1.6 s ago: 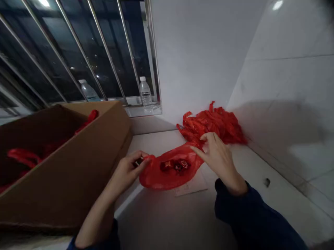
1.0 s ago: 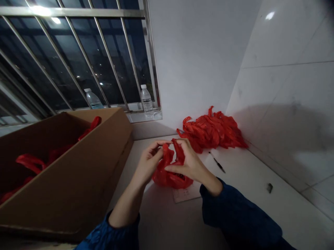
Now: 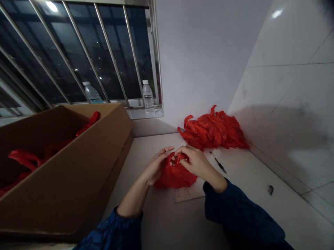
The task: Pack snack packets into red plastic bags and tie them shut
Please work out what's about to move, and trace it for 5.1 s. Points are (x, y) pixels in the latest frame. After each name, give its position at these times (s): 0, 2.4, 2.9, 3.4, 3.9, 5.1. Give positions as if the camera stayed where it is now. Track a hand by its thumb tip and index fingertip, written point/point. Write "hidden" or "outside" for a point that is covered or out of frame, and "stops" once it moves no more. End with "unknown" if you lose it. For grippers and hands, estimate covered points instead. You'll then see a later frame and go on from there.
left hand: (171, 153)/(174, 148) (170, 161)/(172, 162) (170, 160)/(172, 163) (171, 160)/(173, 161) (177, 164)/(177, 161) (178, 170)/(177, 161)

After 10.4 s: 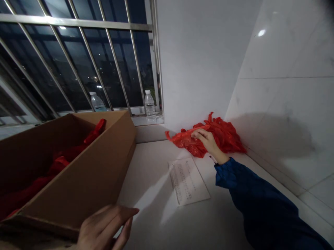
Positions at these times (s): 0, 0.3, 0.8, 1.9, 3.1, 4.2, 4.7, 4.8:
red plastic bag: (187, 140) (176, 180) (180, 180) (180, 173) (183, 171) (186, 179) (184, 179) (183, 179)
left hand: (125, 221)/(140, 216) (162, 187)/(166, 183) (179, 181)/(180, 182) (171, 160)/(172, 161) (163, 175)/(171, 174) (160, 183)/(170, 173) (162, 190)/(173, 181) (163, 188)/(173, 181)
right hand: (195, 134)/(192, 136) (191, 174)/(195, 180) (188, 182)/(188, 179) (191, 162)/(192, 166) (203, 147)/(210, 151) (190, 191)/(184, 177) unknown

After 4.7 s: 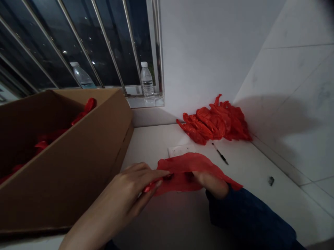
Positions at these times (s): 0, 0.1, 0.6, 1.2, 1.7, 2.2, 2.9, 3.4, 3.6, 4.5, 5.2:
red plastic bag: (185, 172) (184, 172) (185, 167) (183, 170) (184, 173) (182, 173) (184, 178) stops
red snack packet: (186, 168) (186, 167) (186, 164) (176, 153) (175, 155) (172, 154) hidden hidden hidden hidden hidden
gold snack packet: hidden hidden hidden hidden hidden hidden (180, 149) (177, 154) (180, 156) (178, 150) (176, 157)
left hand: (159, 185)/(172, 175) (160, 183)/(172, 174) (156, 168)/(165, 160) (161, 162)/(166, 161) (166, 156)/(161, 166) (163, 153)/(159, 164) (168, 153)/(164, 164) (170, 158)/(165, 168) (175, 166)/(169, 174) (167, 152)/(161, 161) (168, 151)/(161, 156)

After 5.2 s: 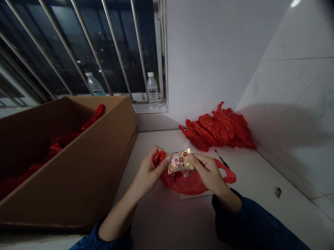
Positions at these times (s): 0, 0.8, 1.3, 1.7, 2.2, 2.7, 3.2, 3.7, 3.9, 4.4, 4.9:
red plastic bag: (188, 183) (188, 181) (187, 172) (191, 173) (184, 176) (177, 207) (181, 191) (178, 191) (177, 192) (172, 175) (181, 174)
gold snack packet: (180, 162) (185, 167) (183, 174) (183, 174) hidden hidden hidden hidden hidden hidden hidden
left hand: (171, 156)/(164, 161) (167, 157)/(170, 165) (163, 176)/(176, 163) (157, 174)/(163, 163) (142, 153)/(141, 150) (178, 168)/(174, 154) (182, 172)/(179, 159) (173, 165)/(180, 154) (170, 163)/(180, 160) (149, 142)/(147, 138) (181, 173)/(174, 145)
right hand: (189, 155)/(184, 165) (187, 167)/(184, 166) (201, 165)/(196, 157) (230, 175)/(236, 169) (234, 146)/(229, 137) (167, 194)/(171, 154) (192, 152)/(182, 156) (186, 167)/(186, 170) (185, 171)/(191, 175) (201, 180)/(213, 184) (181, 158)/(178, 160)

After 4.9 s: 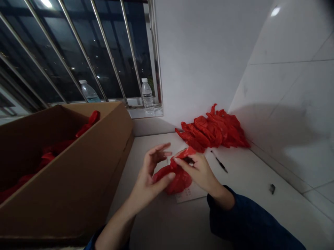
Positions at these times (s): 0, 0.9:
left hand: (175, 176)/(168, 149) (173, 173)/(174, 161)
right hand: (175, 161)/(173, 163) (175, 192)/(174, 162)

